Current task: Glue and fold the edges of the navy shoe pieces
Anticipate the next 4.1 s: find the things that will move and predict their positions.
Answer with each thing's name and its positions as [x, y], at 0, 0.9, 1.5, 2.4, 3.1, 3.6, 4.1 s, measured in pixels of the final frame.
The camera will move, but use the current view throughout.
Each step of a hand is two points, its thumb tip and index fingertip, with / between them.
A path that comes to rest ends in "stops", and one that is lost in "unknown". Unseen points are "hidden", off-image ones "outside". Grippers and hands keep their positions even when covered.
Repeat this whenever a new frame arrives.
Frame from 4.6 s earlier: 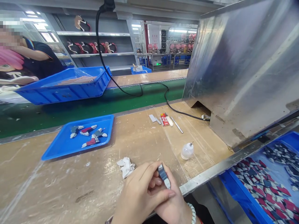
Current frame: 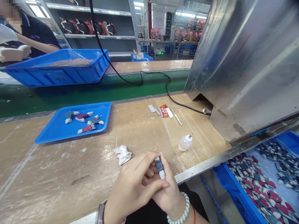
navy and maroon shoe piece: [160, 167] [160, 166] [160, 167] [154, 194] outside outside [170, 215]
left hand: [168, 181]/[160, 157] [168, 182]/[160, 156] [168, 184]/[160, 157] [148, 198]/[140, 186] unknown
right hand: [161, 153]/[154, 169] [162, 153]/[153, 167] [163, 153]/[153, 167] [152, 213]/[147, 176] outside/[150, 221] outside outside/[161, 212]

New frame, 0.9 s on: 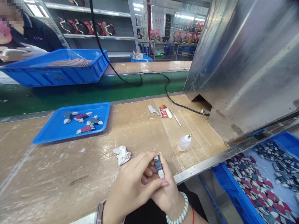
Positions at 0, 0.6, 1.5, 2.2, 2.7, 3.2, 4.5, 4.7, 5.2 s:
navy and maroon shoe piece: [159, 166] [159, 167] [153, 193] outside outside [169, 214] [122, 194] [126, 197] [121, 199]
crumpled white tissue: [122, 154] [122, 154] [122, 154] [122, 154] [122, 154] [122, 154] [122, 158] [128, 158] [134, 193]
left hand: [168, 182]/[159, 156] [168, 183]/[159, 156] [147, 197]/[139, 185] unknown
right hand: [161, 153]/[153, 167] [162, 153]/[152, 166] [151, 212]/[147, 176] outside/[149, 219] outside outside/[160, 212] [120, 165]/[115, 160] [124, 166]/[124, 167] [122, 206]/[122, 211]

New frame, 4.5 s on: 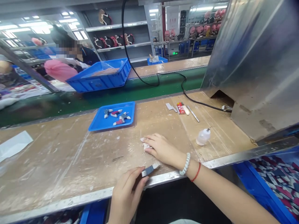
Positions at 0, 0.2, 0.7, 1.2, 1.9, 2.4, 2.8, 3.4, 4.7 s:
navy and maroon shoe piece: [149, 170] [152, 173] [148, 174] [153, 174] stops
crumpled white tissue: [146, 144] [151, 145] [157, 171] [161, 159] [159, 170] [161, 168] [162, 170] [154, 159] [154, 159]
left hand: [144, 176]/[145, 170] [144, 177]/[147, 169] [145, 177]/[148, 169] [145, 176]/[149, 170] [146, 176]/[149, 170] [145, 177]/[150, 170] [145, 176]/[152, 169] [146, 176]/[151, 168] [147, 183]/[151, 172]
right hand: [146, 149]/[142, 144] [149, 150]/[149, 151] [150, 178]/[150, 182] [154, 164]/[154, 166] [155, 170]/[152, 176] [155, 169]/[152, 174] [157, 170]/[153, 175] [157, 173]/[156, 170] [155, 176]/[152, 175]

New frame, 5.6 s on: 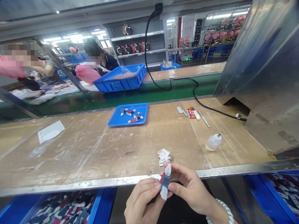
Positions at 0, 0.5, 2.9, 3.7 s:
navy and maroon shoe piece: [165, 181] [164, 185] [122, 118] hidden
left hand: [165, 186]/[163, 190] [171, 194]/[159, 188] [125, 118]/[122, 115] unknown
right hand: [167, 188]/[164, 166] [167, 187]/[158, 181] unknown

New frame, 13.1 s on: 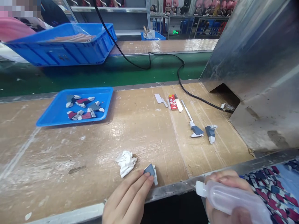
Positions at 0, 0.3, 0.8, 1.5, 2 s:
translucent glue bottle: [232, 200] [214, 205] [198, 199] [194, 202] [207, 197]
left hand: [143, 189]/[152, 183] [150, 186]/[157, 174] [152, 182]/[154, 180] [151, 175]/[152, 177] [151, 179]/[152, 181]
right hand: [243, 210]/[224, 187] [206, 206]/[199, 185] [184, 198]/[188, 181] [179, 210]/[182, 180] [191, 197]/[207, 178]

